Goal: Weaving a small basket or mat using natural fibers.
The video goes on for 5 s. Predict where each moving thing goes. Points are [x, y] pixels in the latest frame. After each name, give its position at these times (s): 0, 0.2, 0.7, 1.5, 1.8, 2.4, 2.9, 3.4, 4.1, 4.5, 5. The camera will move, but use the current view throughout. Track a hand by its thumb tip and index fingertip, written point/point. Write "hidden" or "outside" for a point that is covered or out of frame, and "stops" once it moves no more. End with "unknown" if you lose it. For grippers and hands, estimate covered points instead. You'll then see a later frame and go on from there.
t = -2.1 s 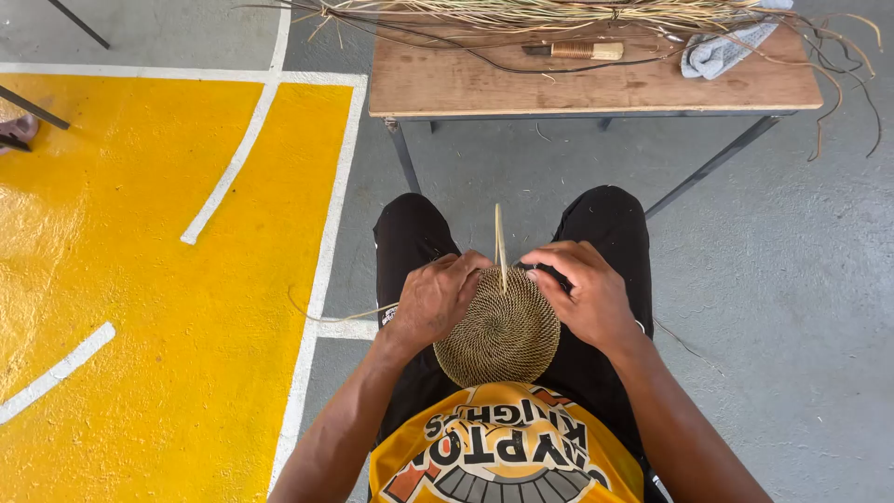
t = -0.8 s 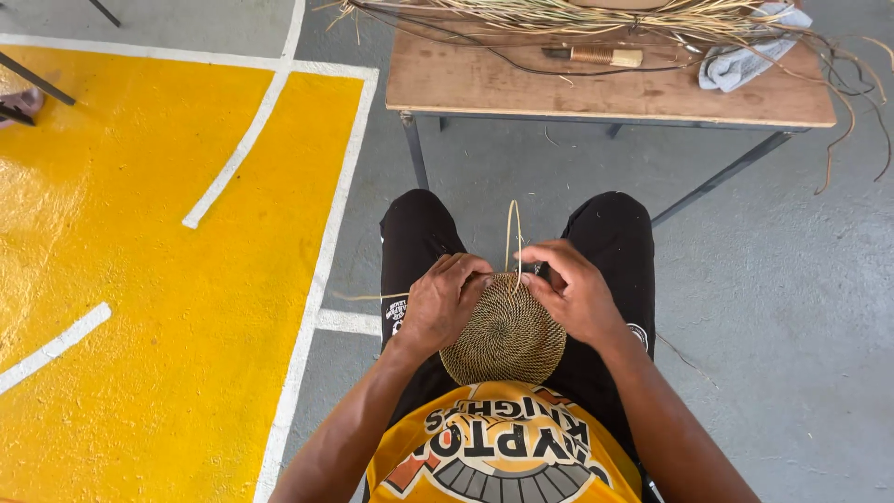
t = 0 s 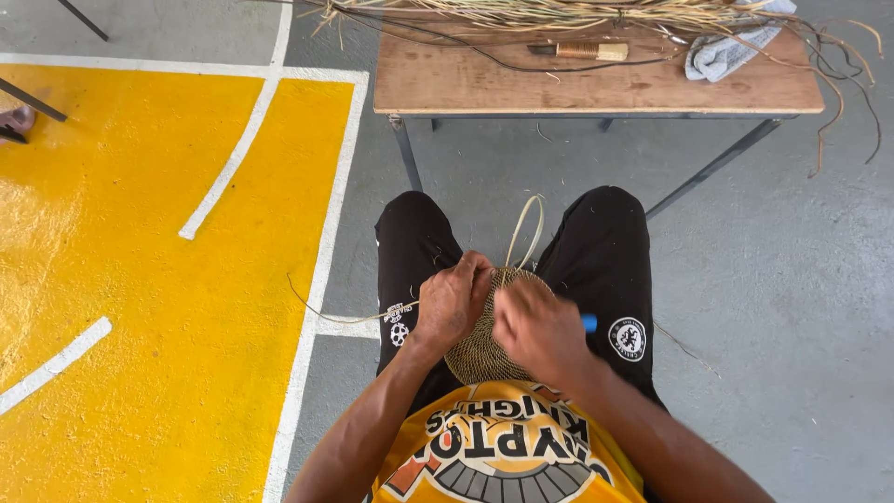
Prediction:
blue-handled weaving tool: [587, 323] [578, 329] [543, 355] hidden hidden hidden hidden [581, 320] [580, 320] [581, 319] hidden
pale weaving fiber strand: [528, 224] [526, 226] [488, 304] [481, 286] [535, 271] [528, 274] [526, 277] [523, 268] [521, 266] [516, 268] [499, 250]
left hand: [489, 269]/[481, 270] [485, 271]/[481, 273] [481, 269]/[480, 270] [489, 281]/[485, 265] [488, 279]/[487, 271] [488, 281]/[487, 273] [490, 282]/[487, 273] [488, 284]/[487, 275] [489, 287]/[489, 278] [491, 287]/[489, 280] [482, 276]/[478, 270]
right hand: [504, 308]/[509, 307] [502, 323]/[511, 311] [460, 376]/[450, 365] [498, 256]/[494, 242] [518, 246]/[519, 236] [514, 251]/[511, 245] [509, 265]/[510, 266] [510, 267]/[509, 269] [510, 271]/[509, 272] [508, 272]/[507, 274] [494, 294]/[495, 275]

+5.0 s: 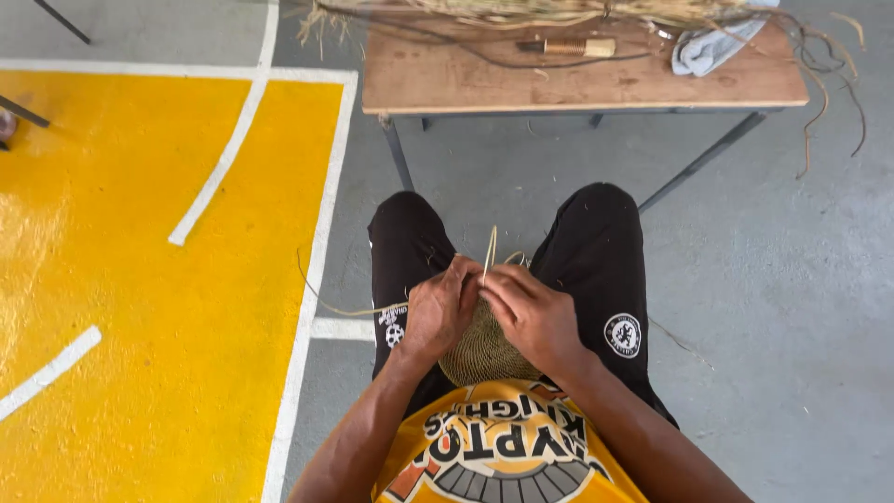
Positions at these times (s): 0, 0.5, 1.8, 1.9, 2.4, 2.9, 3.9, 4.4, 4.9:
blue-handled weaving tool: hidden hidden [574, 301] [574, 298] [574, 327] hidden hidden [567, 320] [565, 322]
pale weaving fiber strand: [492, 249] [481, 243] [497, 201] [500, 202] [495, 227] [466, 295] [511, 275] [504, 273] [504, 270]
right hand: [488, 293]/[488, 273] [483, 309]/[477, 295] [488, 282]/[493, 269] [489, 277]/[492, 271] [480, 302]/[486, 300] [464, 351]/[453, 345] [502, 253]/[496, 243] [497, 262]/[492, 252] [498, 262]/[488, 237]

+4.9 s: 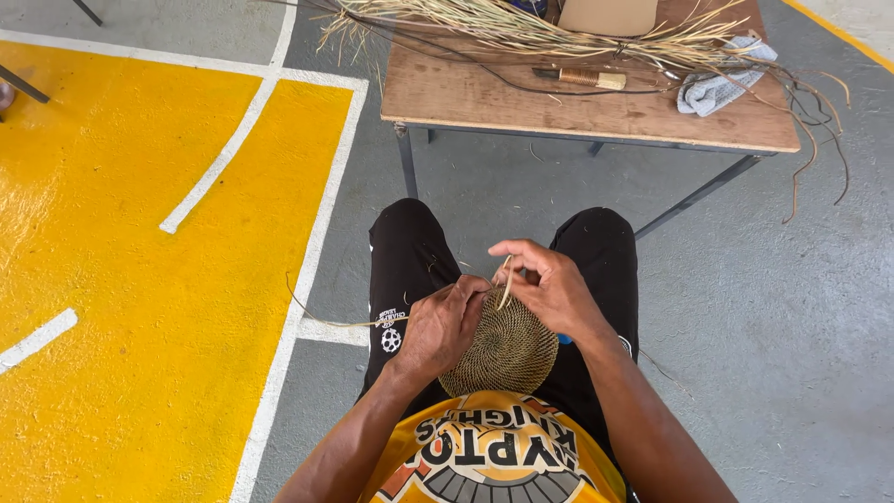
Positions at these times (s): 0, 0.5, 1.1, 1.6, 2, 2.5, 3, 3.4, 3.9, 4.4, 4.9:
blue-handled weaving tool: [564, 338] [563, 343] hidden hidden hidden hidden hidden hidden hidden hidden [579, 327]
pale weaving fiber strand: [507, 282] [493, 281] [490, 275] [492, 275] [492, 270] [466, 297] [472, 301] [504, 293] [496, 307] [502, 272] [519, 224]
left hand: [480, 296]/[479, 289] [475, 295]/[476, 291] [471, 292]/[472, 287] [471, 290]/[471, 285] [472, 289]/[471, 286] [475, 289]/[466, 288] [467, 280]/[461, 278] [486, 290]/[478, 287] [462, 297]/[452, 297] [470, 290]/[466, 288] [477, 290]/[465, 290]
right hand: [502, 275]/[494, 249] [505, 275]/[498, 242] [490, 305]/[499, 292] [508, 302]/[512, 293] [490, 304]/[495, 285] [478, 342]/[477, 332] [494, 347]/[488, 331] [512, 301]/[509, 279] [506, 306]/[499, 296] [519, 295]/[523, 282] [494, 297]/[501, 291]

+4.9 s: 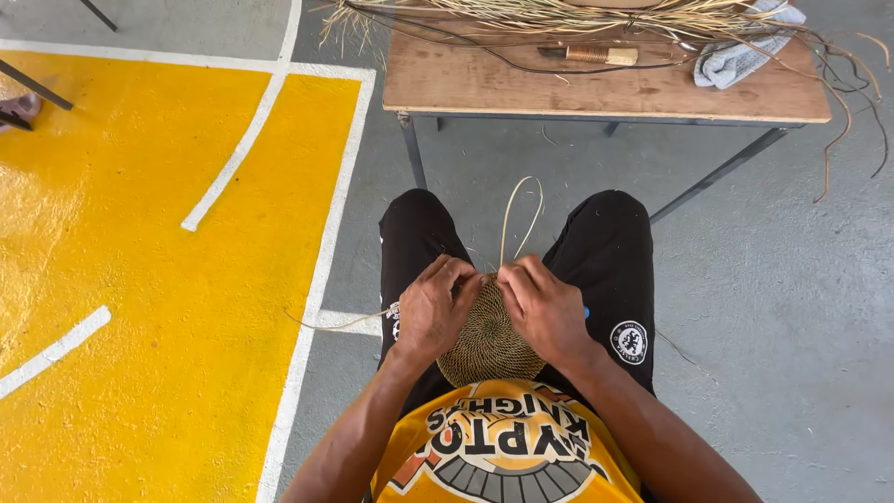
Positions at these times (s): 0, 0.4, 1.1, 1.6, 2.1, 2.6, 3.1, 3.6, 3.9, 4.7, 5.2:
blue-handled weaving tool: [587, 312] hidden hidden hidden hidden hidden [556, 308] hidden hidden [578, 327] hidden
pale weaving fiber strand: [522, 210] [515, 250] [518, 256] [520, 252] [511, 253] [491, 295] [541, 244] [528, 274] [524, 283] [516, 285] [496, 267]
right hand: [500, 284]/[506, 279] [525, 290]/[530, 266] [514, 289]/[514, 279] [515, 285]/[512, 275] [503, 312]/[504, 295] [479, 363]/[457, 345] [545, 252]/[552, 223] [512, 250]/[510, 244] [510, 264]/[508, 258] [504, 274]/[499, 273] [496, 310]/[492, 297]

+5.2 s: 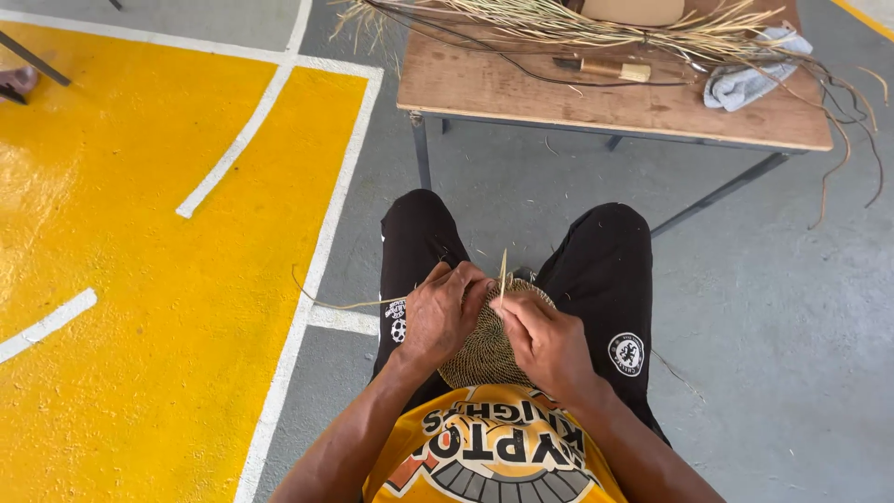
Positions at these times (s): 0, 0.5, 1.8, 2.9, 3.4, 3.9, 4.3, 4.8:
round woven basket: [497, 337] [496, 334] [496, 334] [501, 339] [502, 341] [500, 339] [486, 317] [530, 314]
blue-handled weaving tool: hidden hidden hidden [571, 338] [571, 340] [567, 336] [555, 392] hidden
pale weaving fiber strand: [503, 272] [477, 295] [510, 259] [525, 287] [518, 283] [519, 276] [464, 259] [461, 268]
left hand: [487, 283]/[480, 284] [484, 283]/[469, 289] [482, 280]/[477, 275] [488, 291]/[485, 285] [489, 292]/[488, 287] [492, 295]/[488, 286] [457, 266]/[448, 262] [498, 277]/[485, 270]
right hand: [501, 315]/[498, 302] [482, 346]/[480, 335] [489, 338]/[493, 333] [513, 272]/[511, 263] [514, 277]/[507, 254] [514, 273]/[510, 252] [530, 334]/[534, 297] [515, 307]/[509, 280]

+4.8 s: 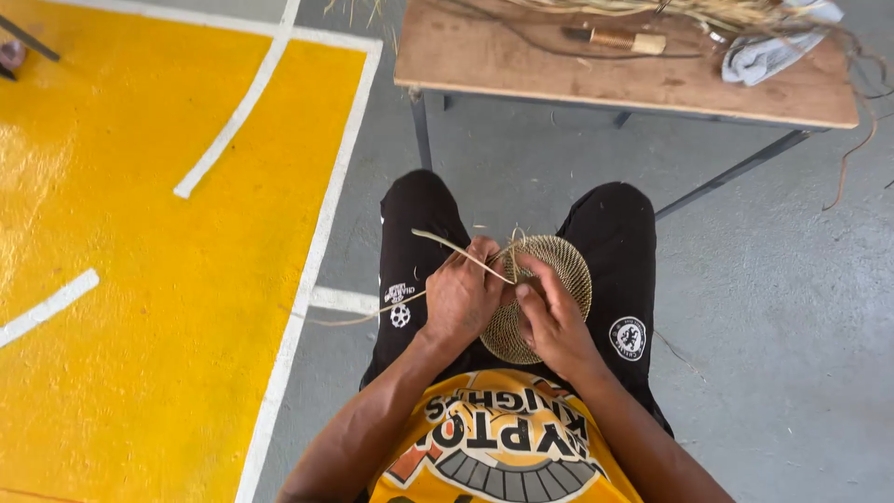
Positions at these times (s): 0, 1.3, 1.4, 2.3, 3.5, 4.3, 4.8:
blue-handled weaving tool: hidden hidden hidden [538, 307] hidden hidden [516, 332]
pale weaving fiber strand: [464, 253] [461, 216] [477, 213] [494, 191] [479, 204] [469, 221] [476, 208]
left hand: [502, 261]/[488, 254] [494, 269]/[485, 266] [499, 271]/[487, 270] [479, 315]/[469, 302] [483, 295]/[481, 264] stops
right hand: [520, 292]/[513, 264] [515, 299]/[508, 270] [514, 298]/[507, 271] [528, 276]/[520, 259] [509, 289]/[505, 265] [507, 297]/[500, 269] [505, 295]/[495, 268]

